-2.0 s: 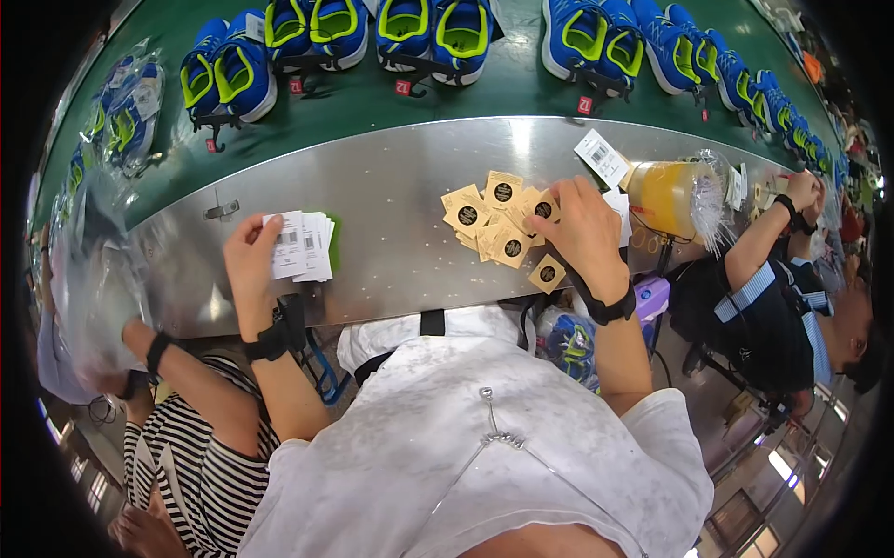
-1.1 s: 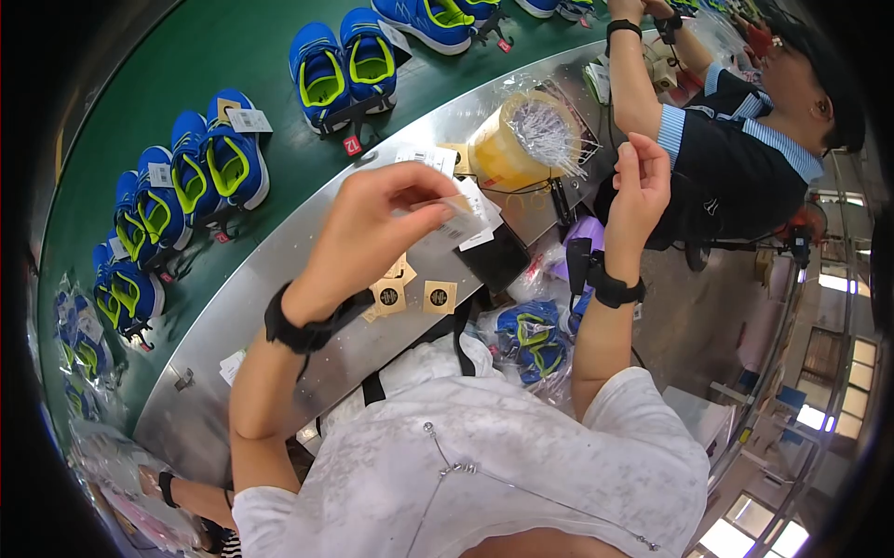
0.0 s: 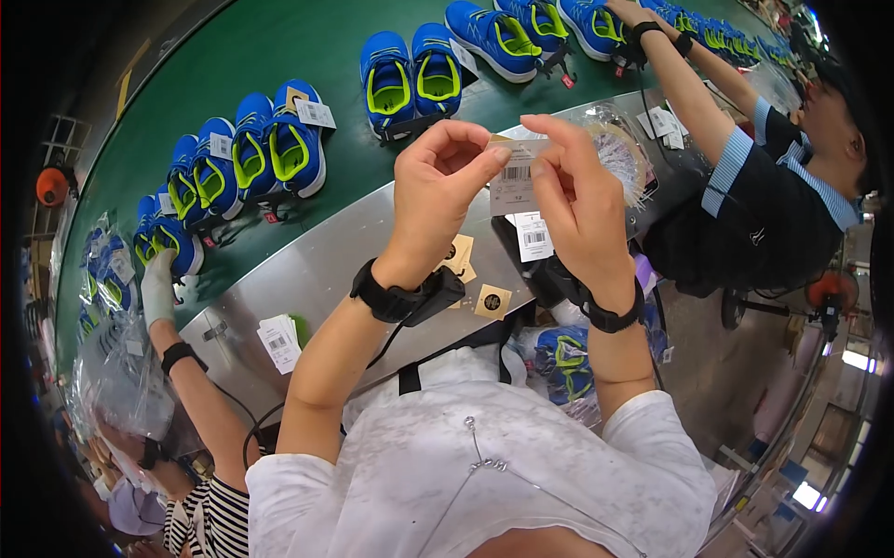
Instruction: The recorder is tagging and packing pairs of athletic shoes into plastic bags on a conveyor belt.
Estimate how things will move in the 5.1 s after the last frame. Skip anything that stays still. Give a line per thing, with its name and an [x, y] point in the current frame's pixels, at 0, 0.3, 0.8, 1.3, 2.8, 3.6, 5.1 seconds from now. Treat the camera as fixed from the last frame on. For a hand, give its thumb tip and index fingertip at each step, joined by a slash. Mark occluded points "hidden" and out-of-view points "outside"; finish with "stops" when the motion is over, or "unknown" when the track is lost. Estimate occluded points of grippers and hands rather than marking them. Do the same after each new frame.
white barcode tag with green backing: [514, 179] [516, 149] [513, 96] hidden hidden hidden hidden
brown square logo tag: [500, 142] [518, 146] hidden hidden hidden hidden hidden
pair of blue sneakers with hanger: [510, 38] [510, 38] [510, 38] [499, 21] [490, 47] [477, 47] hidden
left hand: [504, 152]/[491, 140] [511, 153]/[500, 144] [548, 158]/[553, 149] [561, 47]/[545, 35] [505, 3]/[501, 0] outside [694, 100]/[697, 89]
right hand: [542, 168]/[531, 128] [541, 157]/[535, 118] [566, 113]/[562, 106] outside outside outside [764, 167]/[749, 172]

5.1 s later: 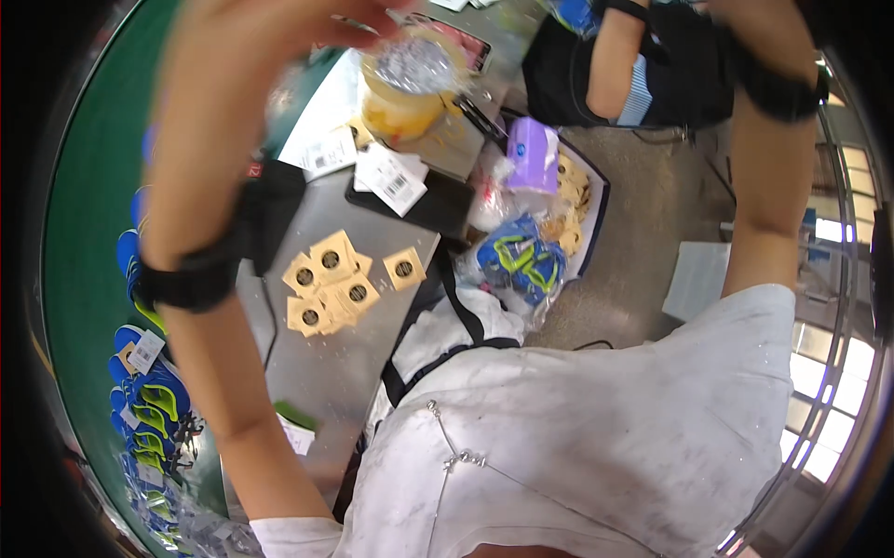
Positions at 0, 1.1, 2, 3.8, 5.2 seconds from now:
pair of blue and lime sneakers: [521, 261] [633, 288] [465, 380] [445, 355] [468, 343]
clear plastic bag: [521, 268] [647, 264] [464, 346] [427, 328] [480, 299]
left hand: outside [523, 247]/[550, 240] [409, 331]/[440, 313] [432, 344]/[457, 328] [468, 346]/[474, 326]
right hand: outside/[557, 21] [743, 295]/[741, 266] [506, 467]/[524, 471] [576, 475]/[564, 417] [562, 373]/[562, 363]

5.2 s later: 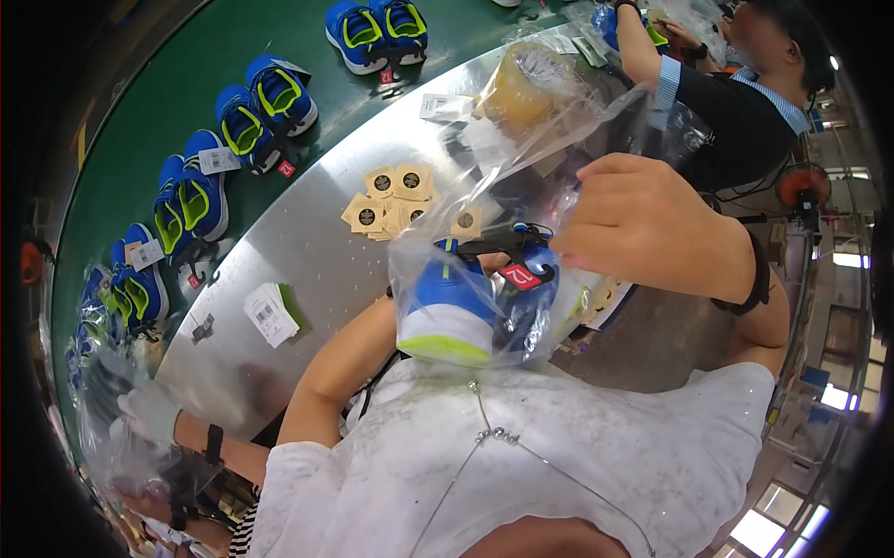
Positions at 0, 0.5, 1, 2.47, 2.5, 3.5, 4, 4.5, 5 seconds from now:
pair of blue and lime sneakers: [482, 300] [524, 293] [521, 325] [635, 286] [640, 282] [644, 267] [627, 276] [603, 281] [606, 285]
clear plastic bag: [517, 237] [568, 253] [611, 267] [596, 351] [586, 329] [582, 221] [596, 220] stops
small black snips: [565, 125] [565, 125] [565, 125] [565, 125] [565, 125] [565, 125] [565, 125] [565, 125] [559, 161]
left hand: [489, 274]/[499, 270] [507, 265]/[519, 256] [543, 278]/[565, 274] [610, 221]/[608, 225] [611, 214]/[610, 217] [658, 243]/[661, 235] [597, 313]/[611, 307] [583, 307]/[605, 297] [593, 288]/[612, 285]
right hand: [584, 265]/[588, 236] [651, 297]/[621, 268] [566, 299]/[540, 272] [647, 354]/[646, 325] [647, 352]/[647, 324] [611, 306]/[626, 285] [652, 262]/[657, 250] [614, 202]/[617, 204] [608, 185]/[609, 180]

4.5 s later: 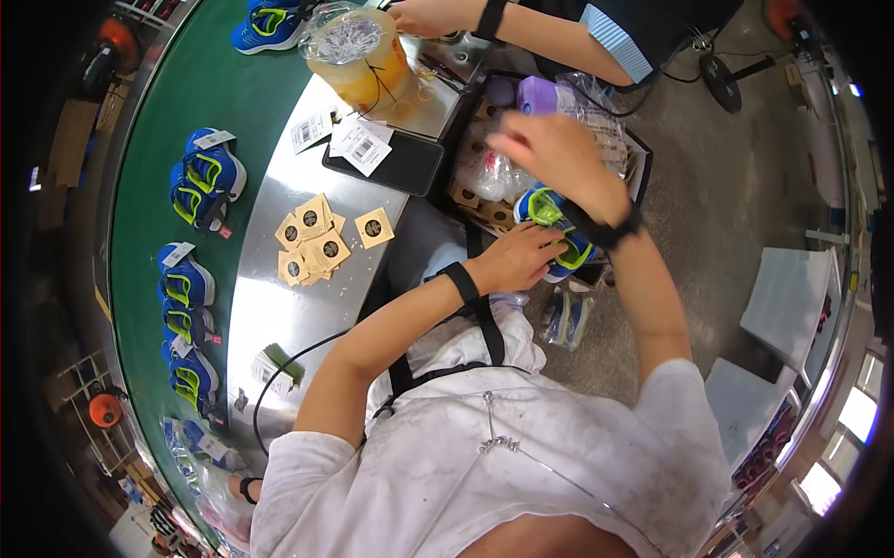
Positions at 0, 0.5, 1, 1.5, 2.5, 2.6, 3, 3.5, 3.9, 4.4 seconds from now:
pair of blue and lime sneakers: [556, 230] [567, 232] [605, 218] [630, 208] [639, 218] [648, 223] [651, 219] [629, 212] [622, 212] [626, 226]
small black snips: [441, 73] [466, 117] [680, 246] [637, 262] [621, 250] [621, 249] [622, 242] [614, 247] [611, 246] [572, 285]
white barcode tag: hidden hidden hidden hidden [686, 237] [686, 237] [686, 237] [667, 236] [659, 234] [645, 256]
left hand: [544, 267]/[566, 247] [552, 240]/[577, 228] [607, 223]/[626, 218] [640, 250]/[650, 239] [624, 259]/[646, 230] [623, 269]/[638, 248] [645, 237]/[653, 234] [651, 227]/[649, 220] [648, 226]/[647, 214] [629, 246]/[631, 237]
right hand: [500, 146]/[514, 142] [498, 126]/[497, 120] [690, 251]/[690, 241] [663, 267]/[651, 267] [653, 245]/[635, 250] [651, 246]/[634, 250] [645, 249]/[644, 245] [634, 253]/[640, 246] [631, 255]/[639, 251] [604, 301]/[599, 284]

